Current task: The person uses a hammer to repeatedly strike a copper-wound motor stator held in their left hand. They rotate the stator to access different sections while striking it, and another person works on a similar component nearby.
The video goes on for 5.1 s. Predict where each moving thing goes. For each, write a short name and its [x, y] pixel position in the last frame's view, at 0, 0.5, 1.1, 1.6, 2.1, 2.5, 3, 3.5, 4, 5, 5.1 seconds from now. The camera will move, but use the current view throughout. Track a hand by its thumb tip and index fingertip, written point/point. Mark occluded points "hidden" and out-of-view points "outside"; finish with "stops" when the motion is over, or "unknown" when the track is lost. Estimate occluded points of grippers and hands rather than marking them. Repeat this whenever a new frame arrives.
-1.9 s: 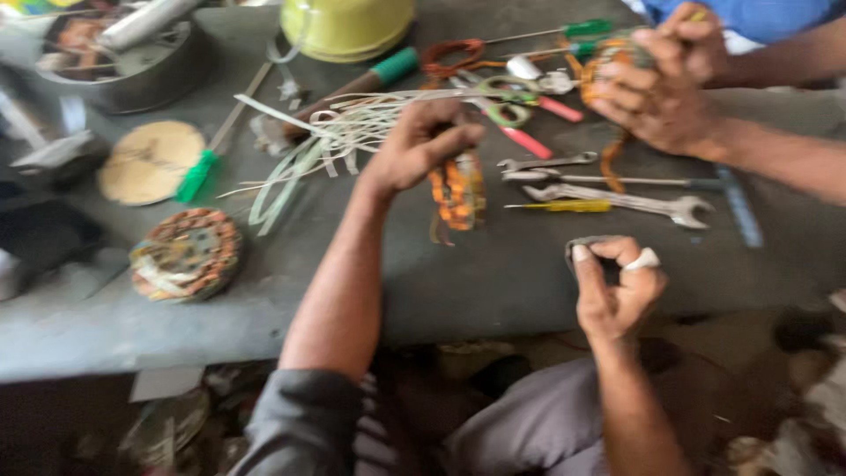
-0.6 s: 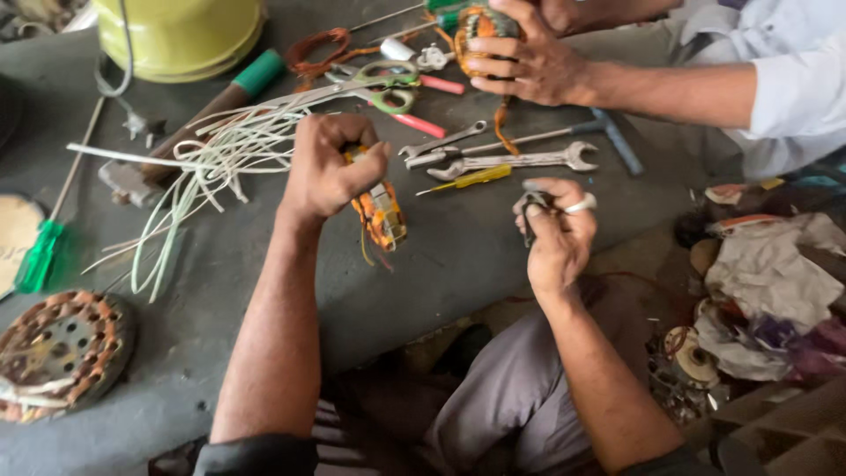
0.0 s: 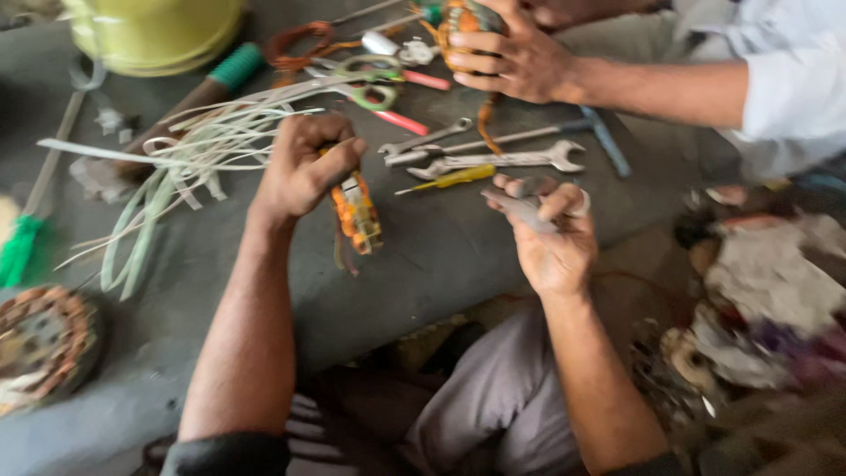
folded piece of grey sandpaper: [524, 212] [491, 230] [335, 230] [342, 255] [320, 246] [293, 194] [368, 231] stops
small yellow screwdriver: [455, 178] [455, 178] [455, 178] [455, 178] [455, 178] [455, 178] [453, 184] [450, 189] [341, 284] [270, 301] [270, 298]
left hand: [364, 152]/[350, 170] [361, 147]/[368, 159] [348, 151]/[323, 166] [365, 147]/[331, 169] [352, 144]/[333, 161] [351, 139]/[330, 158] [353, 147]/[331, 165] stops
right hand: [547, 227]/[553, 215] [505, 227]/[509, 209] [457, 198]/[435, 188] [378, 237]/[388, 223] [358, 209]/[363, 208] [349, 205]/[352, 204] [424, 220]/[416, 199] [477, 194]/[481, 179] [379, 278]/[403, 260] [346, 282]/[355, 281] [349, 279]/[359, 279]

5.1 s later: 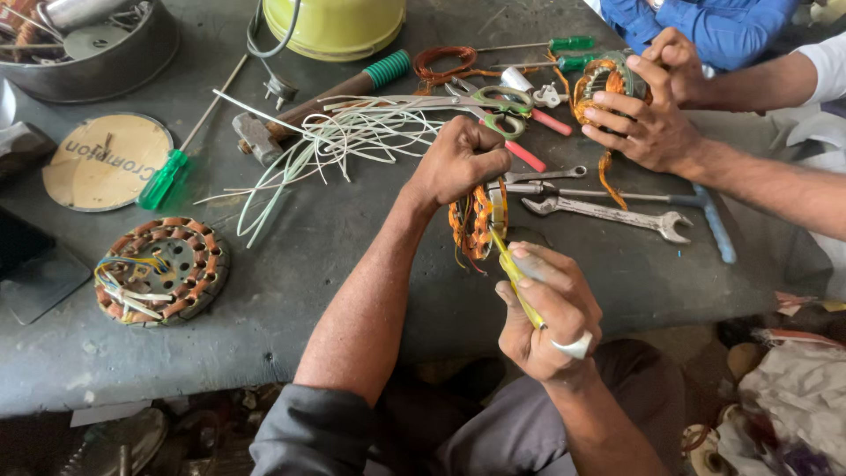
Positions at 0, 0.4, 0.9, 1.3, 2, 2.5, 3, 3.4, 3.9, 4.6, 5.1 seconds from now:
folded piece of grey sandpaper: [521, 242] [521, 242] [521, 242] [524, 237] [501, 251] [488, 253] [494, 239] [502, 245] [504, 257] [502, 248] [500, 228]
small yellow screwdriver: [518, 283] [555, 263] [577, 224] [604, 211] stops
right hand: [504, 280]/[530, 283] [532, 269]/[570, 260] [580, 228]/[597, 218] [522, 235]/[523, 222] [498, 224]/[511, 231] [488, 226]/[502, 225] [495, 229]/[506, 229] [494, 227]/[512, 214] [499, 222]/[506, 229] [494, 222]/[502, 223] [493, 220]/[500, 224]

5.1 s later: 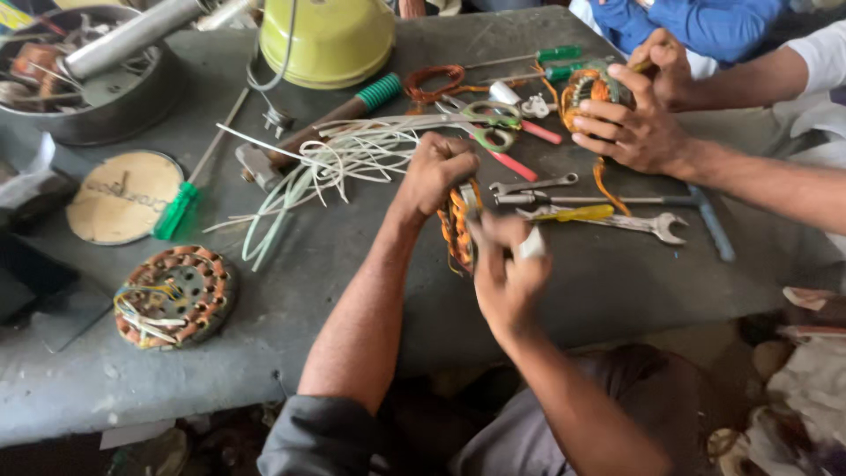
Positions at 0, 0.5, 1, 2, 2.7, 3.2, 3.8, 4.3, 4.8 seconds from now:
copper-wound stator with orange coils: [459, 225] [458, 226] [474, 232] [475, 230] [475, 236] [455, 233] [484, 236] [479, 233] [467, 221]
folded piece of grey sandpaper: [475, 233] [469, 206] [511, 185] [506, 192] hidden hidden hidden [506, 171] [535, 225]
left hand: [476, 164]/[460, 180] [478, 168]/[459, 182] [509, 183]/[516, 142] [501, 188]/[533, 147] [520, 193]/[544, 158] [498, 189]/[519, 164] [519, 191]/[545, 146] [512, 194]/[535, 158] [485, 162]/[477, 179]
right hand: [481, 228]/[487, 232] [484, 230]/[491, 224] [508, 160]/[531, 103] [498, 172]/[513, 112] [505, 154]/[538, 94] [485, 167]/[526, 98] [511, 167]/[544, 102] [508, 167]/[541, 109] [538, 215]/[545, 210]

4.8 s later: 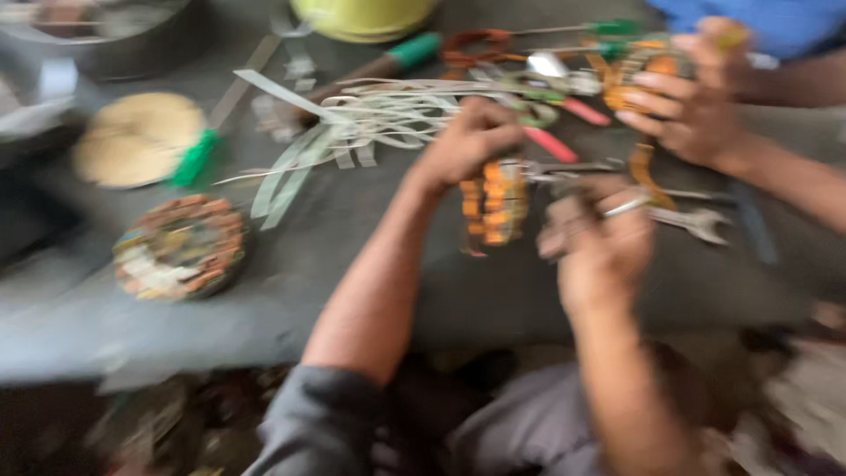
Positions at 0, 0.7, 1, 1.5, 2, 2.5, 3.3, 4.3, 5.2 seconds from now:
folded piece of grey sandpaper: [568, 212] [511, 201] [517, 201] [509, 183] [515, 169] [518, 181] [507, 183] [509, 173] [514, 209]
left hand: [522, 136]/[509, 154] [518, 139]/[501, 154] [521, 137]/[500, 150] [522, 146]/[500, 155] [522, 138]/[504, 153] [511, 133]/[502, 147] [512, 135]/[496, 152] [505, 127]/[491, 145] [507, 122]/[497, 143]
right hand: [573, 201]/[582, 196] [514, 204]/[519, 214] [517, 199]/[523, 209] [524, 196]/[532, 193] [522, 188]/[550, 170] [514, 201]/[531, 184] [520, 200]/[520, 182] [519, 199]/[520, 211] [518, 196]/[519, 205]

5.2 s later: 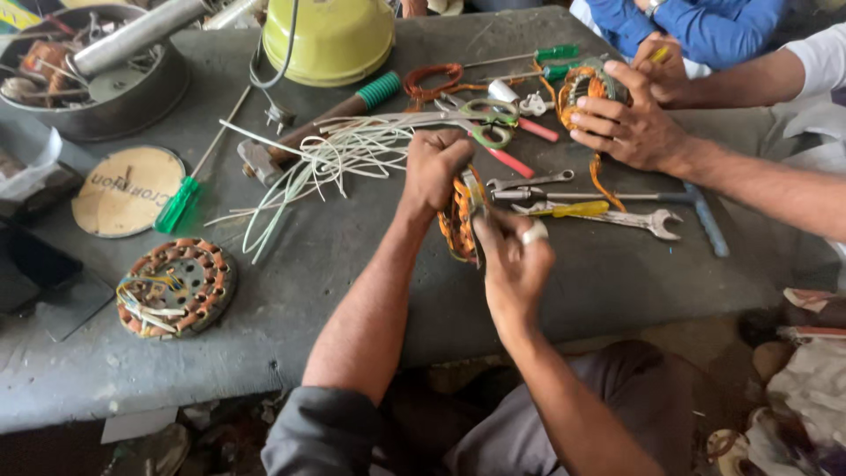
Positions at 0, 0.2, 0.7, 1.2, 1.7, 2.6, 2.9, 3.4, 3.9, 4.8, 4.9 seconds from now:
copper-wound stator with orange coils: [461, 216] [455, 207] [457, 166] [453, 215] [459, 215] [458, 215] [461, 224] [462, 215] [461, 214] [463, 222] [458, 220]
folded piece of grey sandpaper: [480, 222] [468, 189] [470, 139] [468, 195] [474, 204] [469, 200] [483, 211] [485, 190] [519, 238] [482, 194] [473, 195]
left hand: [467, 145]/[461, 165] [467, 141]/[456, 160] [463, 87]/[455, 106] [459, 145]/[456, 162] [475, 153]/[469, 156] [462, 148]/[455, 167] [470, 150]/[462, 167] [465, 147]/[454, 167] [469, 147]/[453, 168] [477, 157]/[465, 170] [474, 151]/[463, 169]
right hand: [481, 210]/[485, 219] [479, 212]/[483, 219] [490, 160]/[501, 182] [479, 209]/[485, 221] [480, 212]/[486, 223] [474, 212]/[482, 227] [482, 216]/[488, 227] [484, 211]/[490, 219] [524, 236]/[533, 233] [481, 206]/[484, 201] [476, 211]/[481, 202]

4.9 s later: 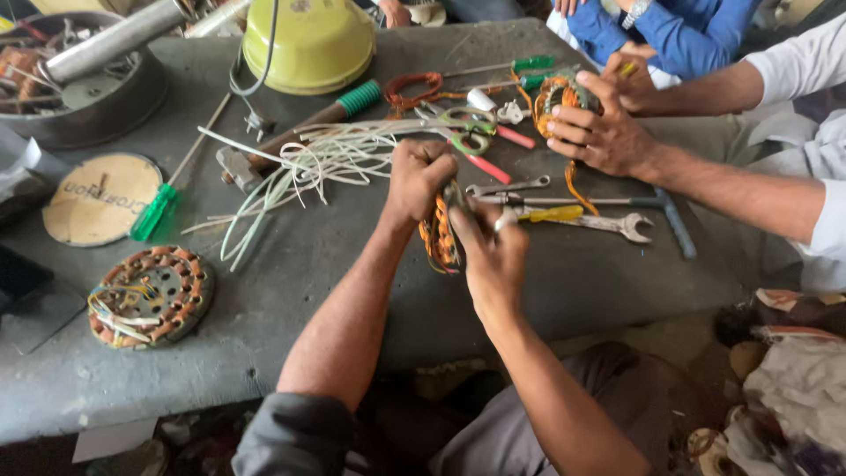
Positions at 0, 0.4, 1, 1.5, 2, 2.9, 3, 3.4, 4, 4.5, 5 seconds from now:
folded piece of grey sandpaper: [456, 205] [477, 216] [471, 196] [483, 200] [475, 219] [470, 204] [467, 207] [468, 227] [459, 197] [465, 219] [458, 212]
left hand: [456, 162]/[446, 180] [464, 163]/[453, 175] [468, 161]/[460, 171] [474, 163]/[466, 161] [460, 158]/[451, 172] [454, 161]/[449, 172] stops
right hand: [460, 220]/[464, 212] [476, 215]/[478, 218] [474, 211]/[477, 221] [480, 209]/[480, 217] [472, 224]/[478, 219] [467, 217]/[469, 234] [462, 218]/[470, 237] [463, 225]/[471, 229] [468, 210]/[477, 234] [460, 222]/[465, 236] [458, 222]/[465, 234]

